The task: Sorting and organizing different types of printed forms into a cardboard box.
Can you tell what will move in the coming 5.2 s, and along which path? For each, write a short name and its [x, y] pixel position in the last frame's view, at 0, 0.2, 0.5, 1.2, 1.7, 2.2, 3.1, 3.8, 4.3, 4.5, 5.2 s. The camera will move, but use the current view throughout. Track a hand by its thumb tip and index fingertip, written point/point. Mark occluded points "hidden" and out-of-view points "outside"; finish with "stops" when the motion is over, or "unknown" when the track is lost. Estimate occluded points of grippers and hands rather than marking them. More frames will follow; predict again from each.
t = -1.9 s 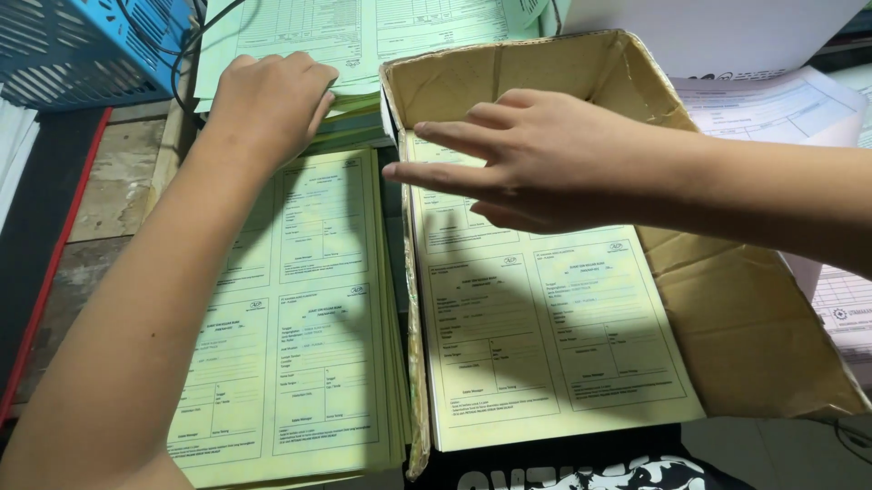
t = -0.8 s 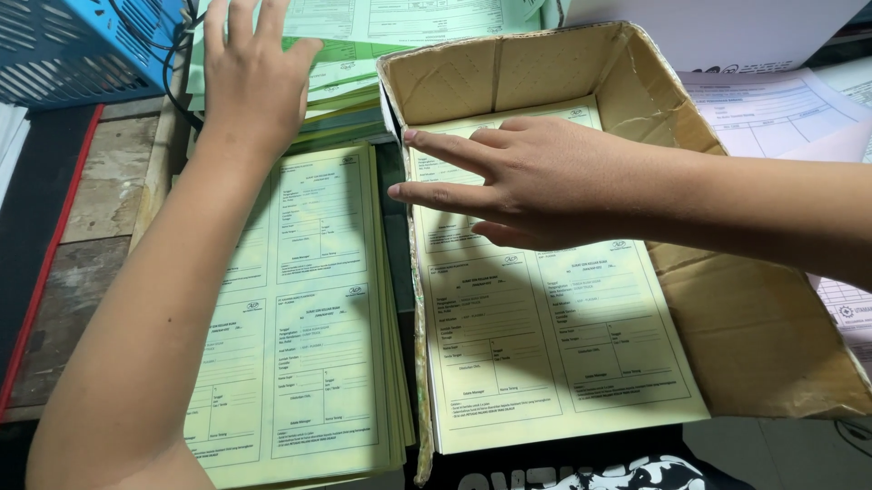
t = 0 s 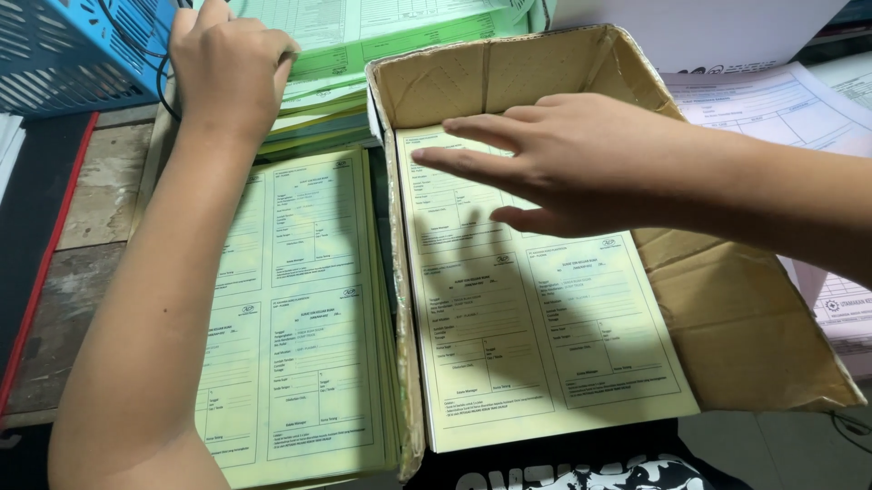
green printed form sheet: [357, 16] [364, 12] [388, 9] [610, 173] [634, 218] [608, 230] [559, 263] [521, 236] [520, 238] [523, 239] [578, 292]
left hand: [286, 44]/[286, 55] [284, 39]/[278, 34] [208, 2]/[239, 9] [494, 135]/[462, 149] [518, 233]/[554, 204] [559, 454]/[595, 410] outside/[600, 460] [523, 422]/[576, 368] [517, 406]/[566, 363] [507, 416]/[565, 365] [682, 472]/[839, 325]
right hand: [505, 220]/[421, 152] [544, 207]/[501, 152] [618, 154]/[575, 5] [733, 5]/[639, 25] [701, 134]/outside [687, 164]/[622, 143] [631, 262]/[635, 192] [662, 412]/[645, 347] [653, 422]/[648, 351] [680, 405]/[660, 322] [826, 382]/[835, 262]

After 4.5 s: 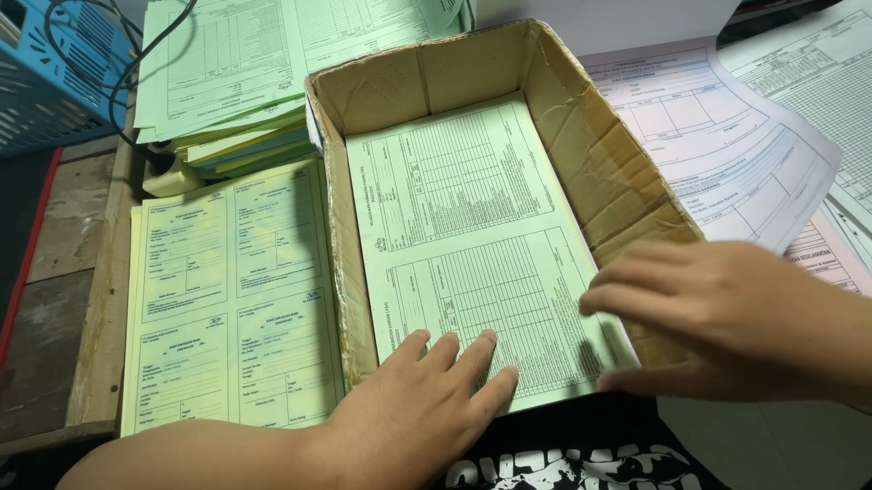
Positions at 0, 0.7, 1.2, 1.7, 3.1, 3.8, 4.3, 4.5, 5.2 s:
green printed form sheet: [466, 245] [444, 315] stops
white grid form sheet: [824, 95] [824, 95] [824, 95] [824, 95] [824, 95] outside outside outside [690, 182]
left hand: [457, 418]/[508, 364] [607, 457]/[717, 307] [841, 416]/[774, 268] [745, 379]/[720, 316] [768, 243]/[768, 253] [827, 158]/outside [843, 133]/[853, 156] outside/[816, 174] [530, 214]/[558, 211]
right hand: [605, 394]/[585, 315] [759, 357]/[748, 243] [765, 338]/[781, 213] [787, 353]/[793, 235] outside outside outside outside [720, 204]/[716, 157]

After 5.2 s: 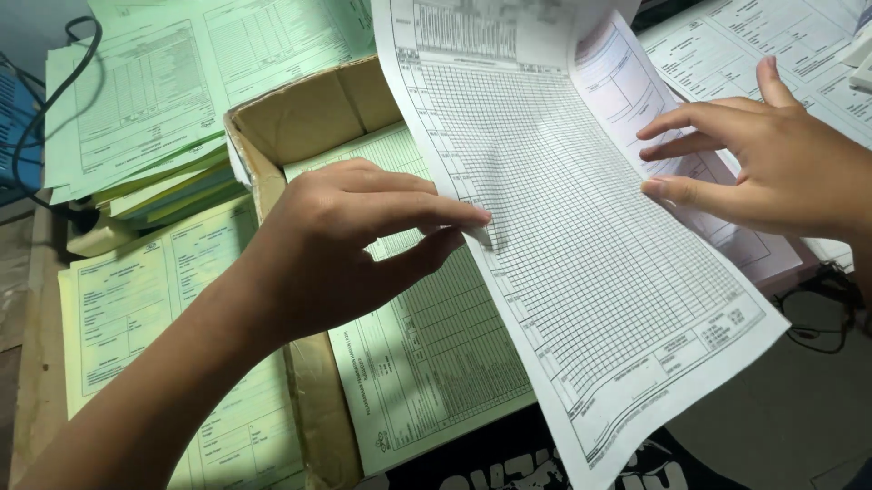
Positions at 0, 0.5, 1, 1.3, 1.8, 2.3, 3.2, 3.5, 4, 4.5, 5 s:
white grid form sheet: [565, 218] [521, 211] [480, 220] [446, 241] [430, 260] [414, 256] [407, 257] [405, 255] [409, 257] stops
left hand: [460, 237]/[483, 232] [416, 265]/[429, 244] [382, 298]/[398, 249] [381, 281]/[352, 287] [385, 327]/[338, 313] [412, 435]/[424, 357] [419, 429]/[415, 364] [413, 424]/[427, 344] [417, 433]/[431, 343] [421, 426]/[425, 353] [418, 431]/[423, 355]
right hand: [649, 193]/[641, 147] [581, 171]/[534, 103] [573, 137]/[540, 125] [523, 185]/[509, 148] [497, 248]/[481, 189] [499, 257]/[462, 192] [570, 389]/[489, 290] [579, 383]/[493, 292] [569, 390]/[494, 298] [687, 230]/[590, 167] [663, 232]/[581, 172]

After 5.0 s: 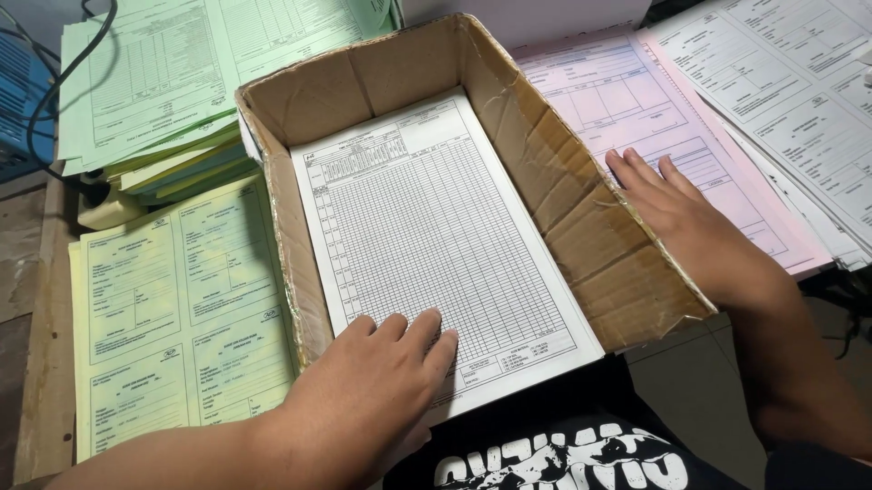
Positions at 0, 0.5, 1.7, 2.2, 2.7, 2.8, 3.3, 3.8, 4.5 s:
right hand: [683, 230]/[602, 166] [620, 235]/[588, 176] [611, 254]/[586, 213] [610, 257]/[585, 200] [609, 259]/[584, 206] [609, 261]/[583, 206] [608, 261]/[584, 208] [609, 260]/[585, 207] [622, 233]/[597, 205]

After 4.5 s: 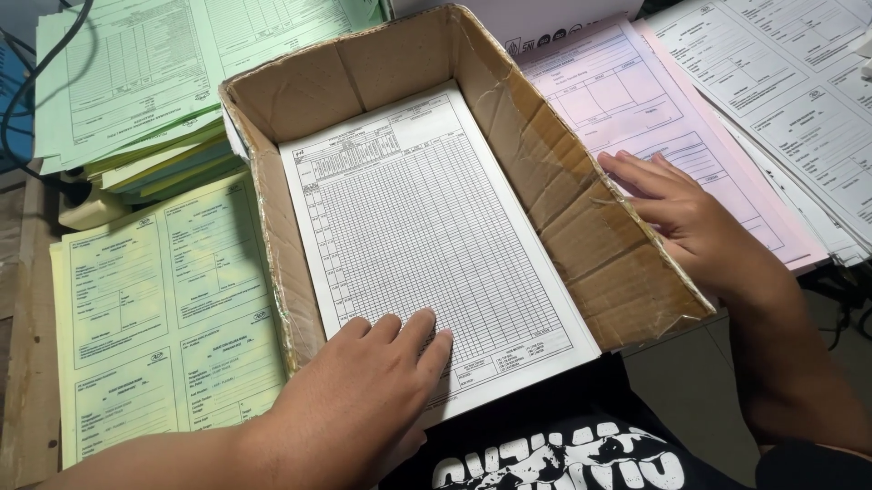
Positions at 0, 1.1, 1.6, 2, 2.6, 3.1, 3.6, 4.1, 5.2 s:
pale pink form sheet: [654, 143] [504, 203] [469, 227] [426, 243] [406, 231] [403, 221] [406, 241] [408, 239] [525, 220]
left hand: [423, 424]/[434, 346] [462, 302]/[416, 184] [370, 278]/[387, 236] [370, 320]/[336, 320] [366, 272]/[324, 326] [390, 306]/[393, 241] [404, 394]/[396, 396] [425, 390]/[449, 328] [303, 480]/[240, 386]
right hand: [620, 230]/[594, 201] [538, 264]/[510, 239] [465, 265]/[430, 197] [497, 258]/[462, 188] [565, 398]/[481, 288] [575, 298]/[500, 267] [565, 324]/[493, 296] [563, 345]/[518, 314] [323, 427]/[210, 384]

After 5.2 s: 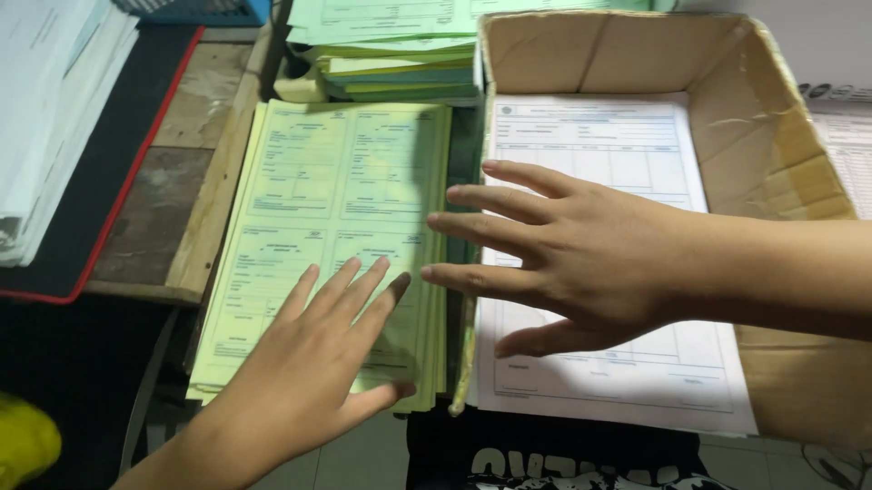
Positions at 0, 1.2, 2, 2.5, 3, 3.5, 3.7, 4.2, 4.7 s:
yellow four-panel form sheet: [331, 229] [350, 233] [586, 165] [590, 207] [562, 237] [572, 228] stops
left hand: [408, 393]/[395, 287] [297, 328]/[303, 280] [564, 356]/[567, 353] [643, 339]/[618, 373] [575, 369]/[565, 375] [555, 381]/[550, 369] [556, 379]/[550, 369] [562, 385]/[550, 370] [591, 390]/[554, 364]
right hand: [500, 359]/[425, 274] [473, 330]/[404, 242] [750, 255]/[694, 198] [700, 208]/[678, 176] [664, 164]/[647, 150] [667, 161]/[673, 158] [668, 164]/[675, 161] [668, 166]/[668, 163] [666, 172]/[660, 152]

